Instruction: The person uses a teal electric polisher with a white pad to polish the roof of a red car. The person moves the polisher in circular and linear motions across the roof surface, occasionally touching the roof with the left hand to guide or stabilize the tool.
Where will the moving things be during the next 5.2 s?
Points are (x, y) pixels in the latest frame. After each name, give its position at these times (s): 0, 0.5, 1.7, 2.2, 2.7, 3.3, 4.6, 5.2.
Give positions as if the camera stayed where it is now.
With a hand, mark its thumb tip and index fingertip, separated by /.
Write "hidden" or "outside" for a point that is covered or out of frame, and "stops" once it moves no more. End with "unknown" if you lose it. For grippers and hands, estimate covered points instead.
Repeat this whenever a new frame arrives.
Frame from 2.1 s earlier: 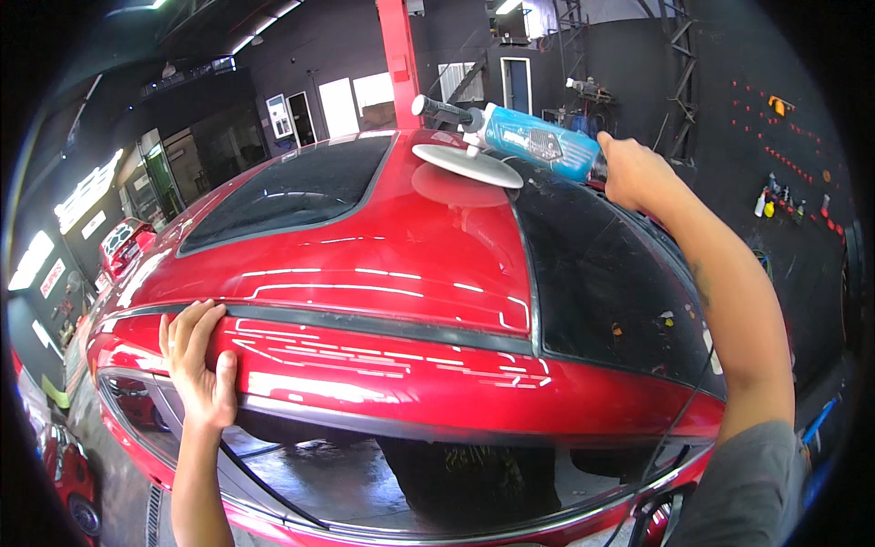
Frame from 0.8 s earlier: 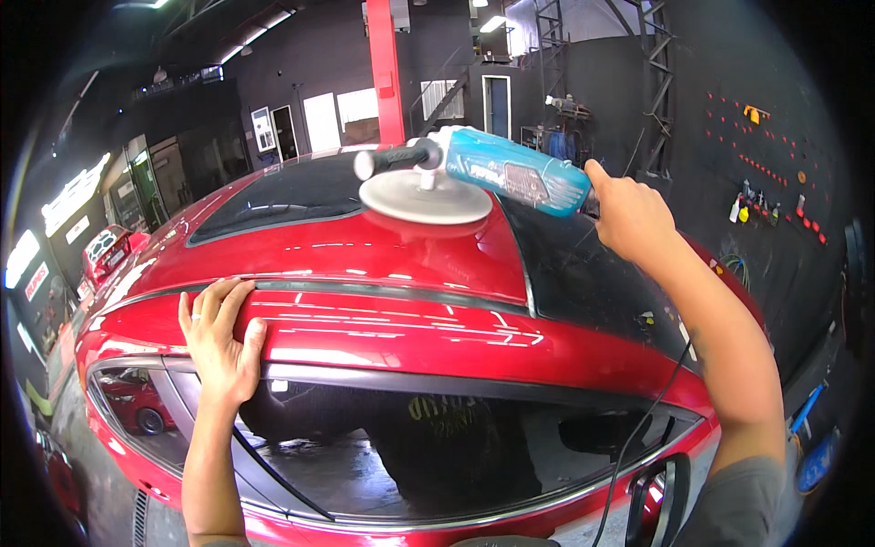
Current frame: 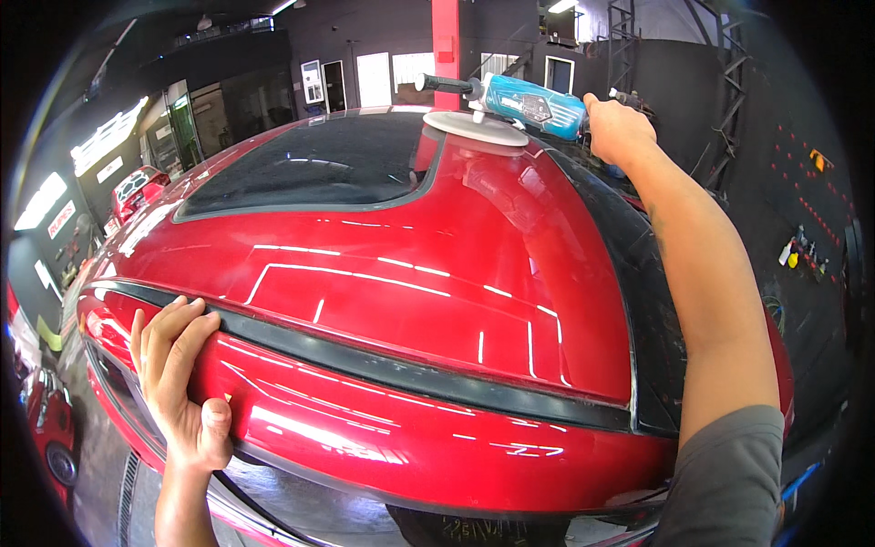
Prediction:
teal electric polisher with white pad: (513, 105) (553, 133) (551, 114) (639, 193) (696, 292) (613, 277) (584, 194) (180, 195)
left hand: (234, 403)/(205, 321) (241, 377)/(212, 316) (245, 395)/(210, 313) (238, 384)/(210, 318) (228, 368)/(211, 316) (199, 413)/(130, 314) (97, 252)/(113, 70) (148, 222)/(147, 199)
right hand: (606, 135)/(596, 113) (693, 210)/(684, 172) (635, 145)/(629, 125) (745, 298)/(746, 238) (771, 434)/(796, 379) (757, 439)/(795, 369) (743, 326)/(755, 250) (411, 191)/(335, 96)

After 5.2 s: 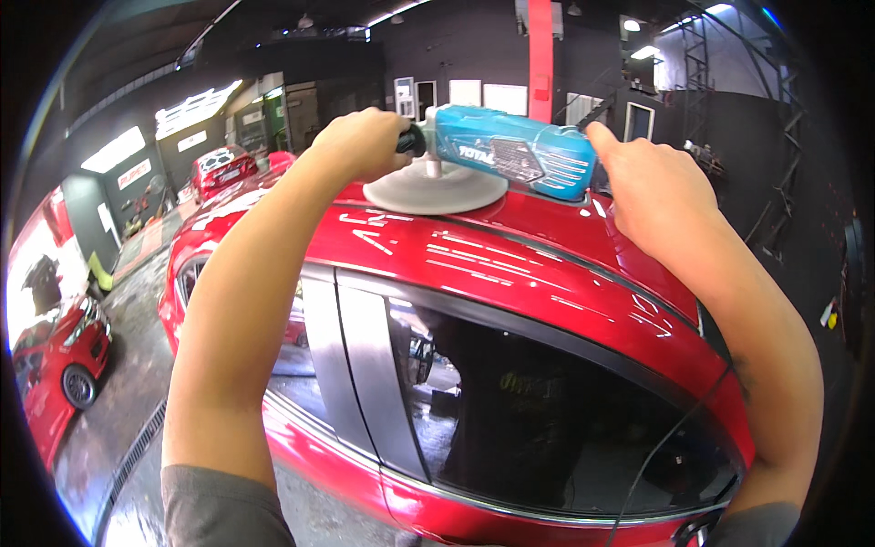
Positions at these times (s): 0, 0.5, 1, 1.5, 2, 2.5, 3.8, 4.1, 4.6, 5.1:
teal electric polisher with white pad: (484, 150) (421, 134) (696, 250) (668, 233) (561, 166) (440, 137) (544, 153) (413, 145) (269, 163) (302, 148)
left hand: (403, 158)/(395, 144) (360, 154)/(356, 137) (619, 210)/(622, 207) (579, 203)/(577, 194) (468, 172)/(456, 155) (360, 160)/(364, 144) (436, 158)/(450, 148) (343, 171)/(356, 157) (238, 186)/(257, 166) (279, 170)/(283, 145)
right hand: (632, 188)/(610, 148) (554, 168)/(527, 130) (776, 376)/(791, 316) (762, 348)/(775, 288) (710, 255)/(709, 184) (602, 168)/(577, 126) (716, 234)/(686, 155) (595, 194)/(550, 122) (310, 164)/(302, 139) (360, 150)/(350, 121)

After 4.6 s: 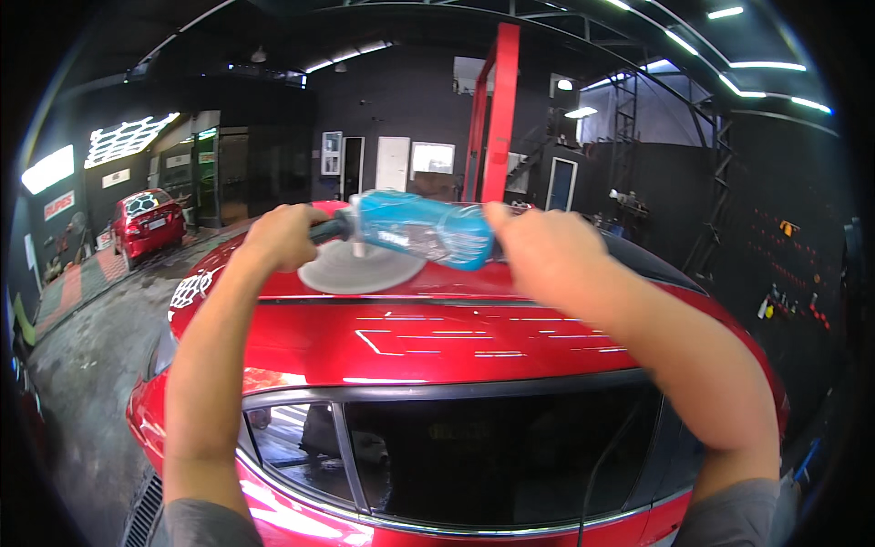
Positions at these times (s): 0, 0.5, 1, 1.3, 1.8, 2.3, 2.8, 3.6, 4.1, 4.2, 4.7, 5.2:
teal electric polisher with white pad: (402, 230) (462, 222) (643, 244) (616, 226) (552, 203) (486, 193) (418, 192) (529, 202) (480, 204) (451, 202) (511, 209) (583, 218)
left hand: (304, 250)/(329, 225) (388, 239)/(388, 204) (327, 288)/(320, 286) (314, 314)/(309, 305) (311, 318)/(305, 309) (318, 319)/(308, 305) (330, 319)/(315, 307) (320, 313)/(309, 306) stops
right hand: (525, 254)/(507, 218) (585, 252)/(564, 215) (717, 283)/(709, 252) (689, 262)/(681, 235) (598, 216)/(596, 199) (542, 201)/(533, 181) (474, 196)/(467, 178) (598, 224)/(588, 199) (559, 223)/(548, 196) (533, 222)/(522, 194) (594, 239)/(584, 199) (652, 256)/(646, 211)

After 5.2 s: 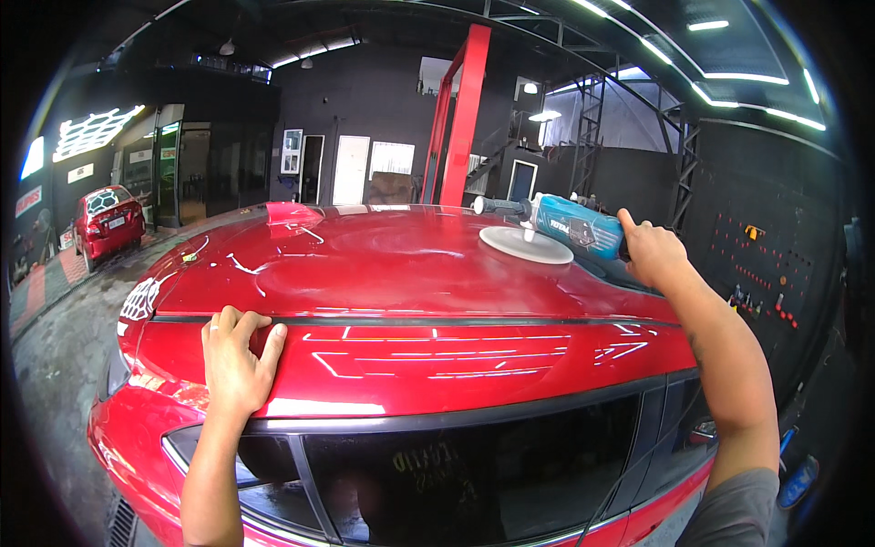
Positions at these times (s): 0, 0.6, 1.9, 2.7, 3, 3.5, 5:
teal electric polisher with white pad: (562, 226) (439, 207) (623, 261) (435, 221) (575, 237) (644, 268) (624, 255)
right hand: (634, 267)/(629, 219) (536, 232)/(523, 204) (719, 317)/(708, 273) (552, 253)/(530, 215) (672, 283)/(657, 244) (730, 325)/(722, 287) (709, 298)/(698, 262)

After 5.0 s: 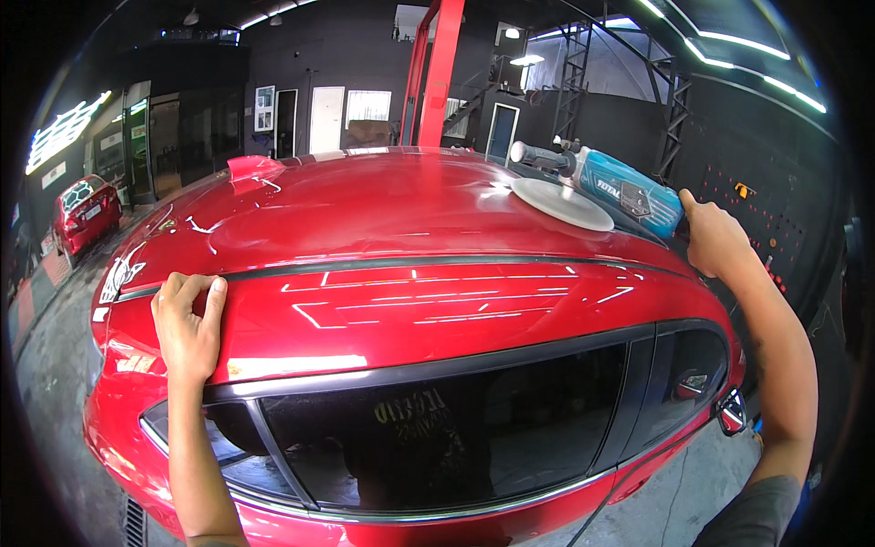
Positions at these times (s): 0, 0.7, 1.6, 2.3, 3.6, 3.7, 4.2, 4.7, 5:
teal electric polisher with white pad: (607, 190) (385, 151) (618, 192) (451, 180) (462, 150) (410, 150) (411, 137) (505, 143) (458, 132)
left hand: (218, 284)/(211, 287) (214, 291)/(209, 287) (216, 289)/(211, 289) (217, 289)/(211, 286) (226, 289)/(218, 285) (226, 289)/(218, 285) (225, 293)/(216, 286) (229, 304)/(212, 293) (234, 307)/(214, 294)
right hand: (702, 244)/(690, 204) (528, 182)/(504, 147) (704, 259)/(694, 220) (624, 235)/(596, 181) (590, 180)/(564, 142) (552, 173)/(524, 134) (504, 154)/(488, 128) (564, 161)/(557, 139) (509, 141)/(507, 126)

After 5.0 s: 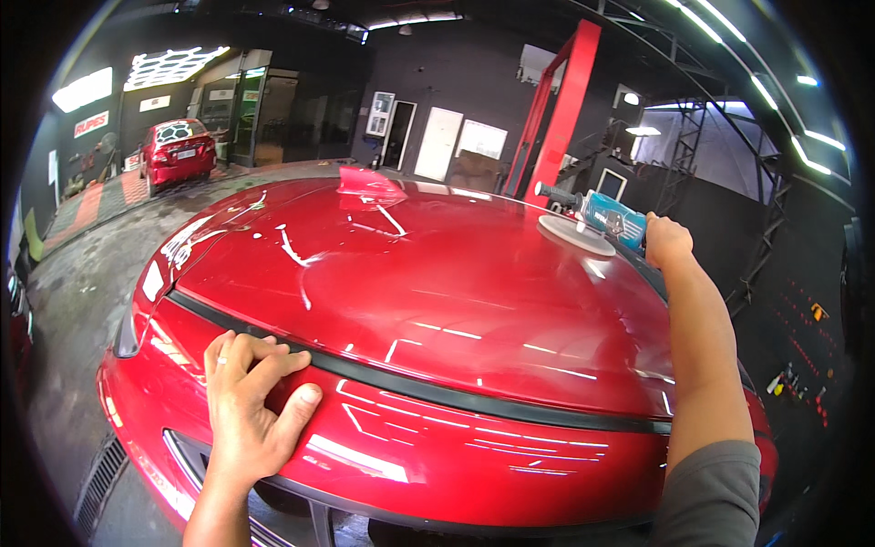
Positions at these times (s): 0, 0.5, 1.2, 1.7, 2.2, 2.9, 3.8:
teal electric polisher with white pad: (602, 220) (510, 188) (471, 182) (561, 208) (637, 242) (547, 217) (622, 261)
left hand: (319, 392)/(294, 362) (324, 399)/(289, 365) (332, 403)/(292, 366) (321, 396)/(287, 359) (320, 387)/(294, 358) (302, 371)/(289, 353) (707, 320)/(657, 325)
right hand: (651, 248)/(652, 228) (591, 216)/(579, 188) (566, 207)/(553, 184) (654, 249)/(640, 215) (713, 281)/(700, 243) (652, 264)/(638, 229) (723, 325)/(716, 279)

